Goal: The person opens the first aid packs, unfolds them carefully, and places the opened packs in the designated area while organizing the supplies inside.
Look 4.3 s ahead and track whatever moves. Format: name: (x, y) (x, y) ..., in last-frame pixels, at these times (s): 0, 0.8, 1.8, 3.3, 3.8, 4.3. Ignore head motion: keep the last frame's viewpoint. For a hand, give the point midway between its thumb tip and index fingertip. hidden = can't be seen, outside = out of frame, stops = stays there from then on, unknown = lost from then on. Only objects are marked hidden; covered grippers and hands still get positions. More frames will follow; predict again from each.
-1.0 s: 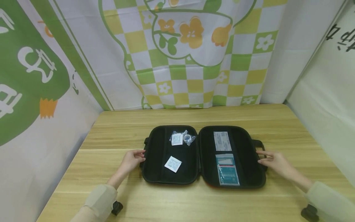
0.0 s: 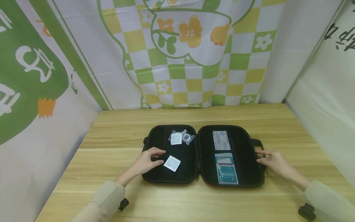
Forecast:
white and blue wipe packet: (172, 163) (172, 164) (173, 163) (153, 154) (152, 156) (153, 158)
left hand: (167, 156) (174, 165) (175, 164) (153, 151) (151, 152) (151, 155)

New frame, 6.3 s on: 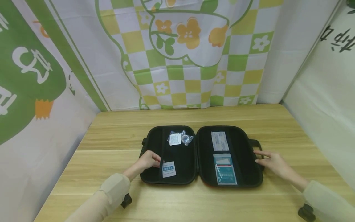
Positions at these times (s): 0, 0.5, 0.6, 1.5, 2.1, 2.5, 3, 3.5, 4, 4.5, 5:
left hand: (164, 163) (165, 163) (166, 163) (161, 152) (168, 145) (173, 142) (178, 139) (180, 139) (180, 140) (179, 140) (176, 137)

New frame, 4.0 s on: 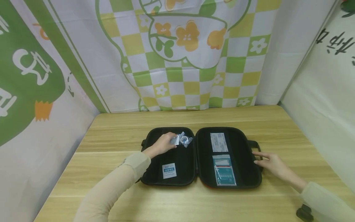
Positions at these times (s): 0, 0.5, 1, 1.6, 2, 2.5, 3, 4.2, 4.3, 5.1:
white and blue wipe packet: (175, 141) (173, 139) (171, 138) (168, 137) (165, 137) (159, 138) (153, 140) (151, 148) (152, 148) (155, 151)
left hand: (179, 141) (178, 141) (176, 138) (169, 132) (165, 132) (159, 132) (153, 135) (150, 142) (150, 143) (156, 145)

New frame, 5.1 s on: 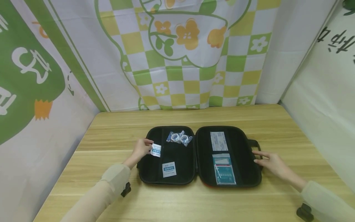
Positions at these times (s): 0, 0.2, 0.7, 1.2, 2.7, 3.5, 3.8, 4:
white and blue wipe packet: (155, 150) (159, 151) (163, 152) (164, 151) (169, 155) stops
left hand: (155, 144) (158, 146) (161, 147) (162, 147) (165, 151) stops

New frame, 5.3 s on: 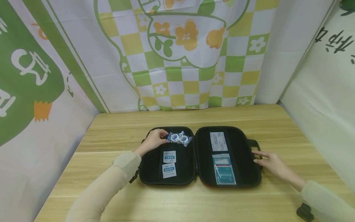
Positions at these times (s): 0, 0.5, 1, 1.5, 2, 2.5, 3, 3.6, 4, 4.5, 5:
tape roll in clear wrapper: (175, 138) (175, 138) (175, 138) (175, 138) (175, 139) (176, 139) (174, 138) (169, 136) (163, 135) (157, 136) (152, 135)
left hand: (171, 137) (175, 137) (177, 136) (177, 137) (178, 139) (178, 140) (177, 139) (171, 138) (165, 137) (160, 137) (154, 137)

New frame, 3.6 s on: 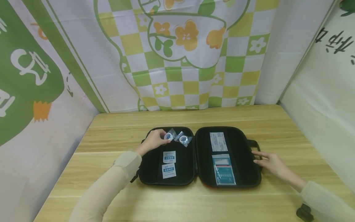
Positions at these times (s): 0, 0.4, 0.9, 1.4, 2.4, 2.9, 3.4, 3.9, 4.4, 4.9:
tape roll in clear wrapper: (169, 136) (162, 135) (157, 136) (152, 136) (153, 140) (156, 141) (156, 141) (155, 141) (158, 142) (163, 142)
left hand: (171, 138) (165, 137) (160, 138) (154, 137) (154, 141) (157, 142) (158, 142) (158, 142) (161, 143) (164, 143)

